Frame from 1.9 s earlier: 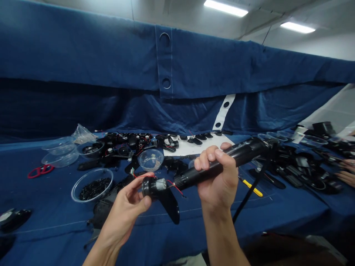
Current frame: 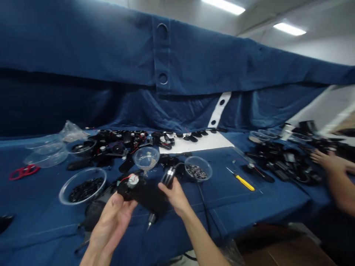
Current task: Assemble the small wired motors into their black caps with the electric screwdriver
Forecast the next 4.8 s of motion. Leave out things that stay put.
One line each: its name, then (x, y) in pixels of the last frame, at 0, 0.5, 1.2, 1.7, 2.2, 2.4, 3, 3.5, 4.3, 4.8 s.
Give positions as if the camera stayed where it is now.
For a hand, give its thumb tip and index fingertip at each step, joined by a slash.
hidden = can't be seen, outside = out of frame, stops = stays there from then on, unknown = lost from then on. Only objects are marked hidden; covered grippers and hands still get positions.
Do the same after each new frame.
wired motor in round black cap: (130, 186) (147, 184) (145, 182) (138, 181) (141, 178) (145, 180) (144, 183) (144, 182) (147, 180) (149, 184)
flat oblong black plastic cover: (152, 199) (166, 204) (161, 196) (172, 196) (181, 200) (188, 201) stops
left hand: (121, 191)/(130, 178) (139, 187)/(147, 175) (143, 188)/(143, 173) (136, 184)/(139, 175) (135, 179)/(143, 168) (140, 182)/(148, 169) (140, 186)/(145, 170) (142, 186)/(144, 170) (141, 189)/(147, 165) unknown
right hand: (160, 184)/(166, 181) (164, 182)/(159, 176) (154, 181)/(152, 184) (163, 175)/(163, 182) (175, 200)/(175, 191) (176, 194)/(173, 189) (156, 185)/(153, 187) (154, 181)/(153, 187) (167, 234)/(159, 230) (171, 232)/(172, 230)

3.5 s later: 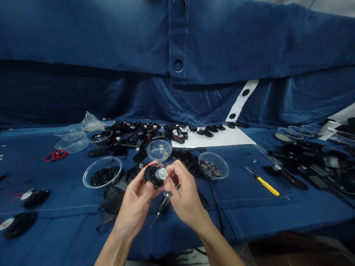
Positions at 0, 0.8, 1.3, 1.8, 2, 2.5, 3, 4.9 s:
wired motor in round black cap: (156, 175) (158, 174) (161, 179) (164, 184) (165, 185) (126, 197) (133, 201) (130, 189)
right hand: (165, 175)/(165, 182) (179, 232)/(171, 229) (184, 232)/(185, 231) (209, 259)/(210, 263) (206, 254)/(203, 261) (195, 207)/(191, 209) (222, 189)/(219, 190) unknown

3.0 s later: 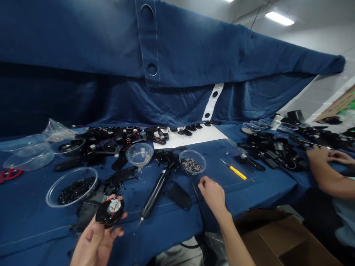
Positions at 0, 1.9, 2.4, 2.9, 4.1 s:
wired motor in round black cap: (110, 211) (107, 199) (126, 190) (121, 192) hidden
left hand: (105, 218)/(114, 202) (96, 205)/(108, 189) (120, 199)/(123, 177) (127, 198)/(117, 178) unknown

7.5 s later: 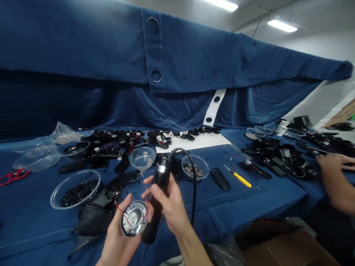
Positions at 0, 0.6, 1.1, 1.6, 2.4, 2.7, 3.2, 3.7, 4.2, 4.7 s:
black electric screwdriver: (157, 198) (172, 195) (173, 195) (190, 173) (181, 163) (181, 163) (181, 163) (179, 163) (181, 159) (176, 182)
wired motor in round black cap: (134, 218) (120, 201) (120, 197) (125, 200) (122, 205) (124, 203) (126, 201) (127, 200) (129, 197) (124, 190)
left hand: (135, 198)/(141, 207) (118, 189)/(133, 189) (115, 188)/(132, 185) (116, 189)/(133, 187) (114, 190)/(131, 191) (115, 188)/(131, 188) (116, 188)/(132, 188) (119, 186)/(134, 188) (124, 183)/(136, 187) (122, 180)/(132, 181)
right hand: (153, 185)/(154, 177) (183, 173)/(176, 161) (187, 171)/(172, 163) (192, 153)/(188, 154) (179, 140)/(180, 146) (179, 142)/(179, 147) (174, 145)/(176, 148) (166, 150)/(169, 157) (176, 142)/(178, 145) (174, 162)/(176, 167)

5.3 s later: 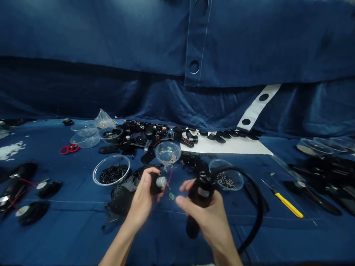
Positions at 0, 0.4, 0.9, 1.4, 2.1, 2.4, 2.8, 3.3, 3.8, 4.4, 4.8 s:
black electric screwdriver: (199, 203) (195, 198) (301, 208) (301, 202) (286, 215) (287, 217) (298, 231) (284, 195) (275, 190) (268, 193) (267, 195)
wired motor in round black cap: (157, 183) (171, 180) (176, 185) (176, 185) (177, 188) (177, 187) (174, 183) (170, 177) (173, 169) (176, 174) (175, 174)
left hand: (149, 172)/(160, 174) (178, 191)/(170, 159) (174, 197)/(181, 170) (175, 196)/(181, 170) (171, 196)/(182, 173) (172, 196)/(182, 174) (172, 190)/(179, 170) (176, 188)/(181, 177) (182, 176)/(183, 174) (183, 183)/(175, 161) (181, 183)/(175, 161)
right hand: (178, 196)/(186, 188) (186, 179)/(191, 176) (300, 178)/(297, 189) (261, 170)/(267, 176) (246, 229)/(237, 211) (241, 218)/(239, 210) (302, 235)/(278, 217) (283, 170)/(272, 178) (266, 166)/(263, 175) (246, 170)/(246, 176) (243, 172)/(245, 179)

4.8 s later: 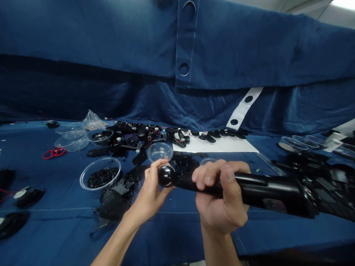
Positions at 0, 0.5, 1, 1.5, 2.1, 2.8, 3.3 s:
black electric screwdriver: (244, 189) (242, 193) (237, 191) (266, 202) (236, 184) (202, 191) (211, 198)
wired motor in round black cap: (166, 175) (169, 178) (169, 182) (164, 178) (160, 177) (152, 159) (172, 171)
left hand: (172, 183)/(166, 162) (172, 186)/(171, 170) (173, 191)/(172, 172) (170, 188)/(167, 171) (171, 182)/(176, 179) (151, 158)/(153, 147) (171, 167)/(173, 158)
right hand: (224, 169)/(225, 176) (217, 174)/(218, 182) (206, 183)/(208, 187) (258, 182)/(251, 185) (243, 164)/(234, 173) (204, 180)/(200, 185) (171, 183)/(174, 173)

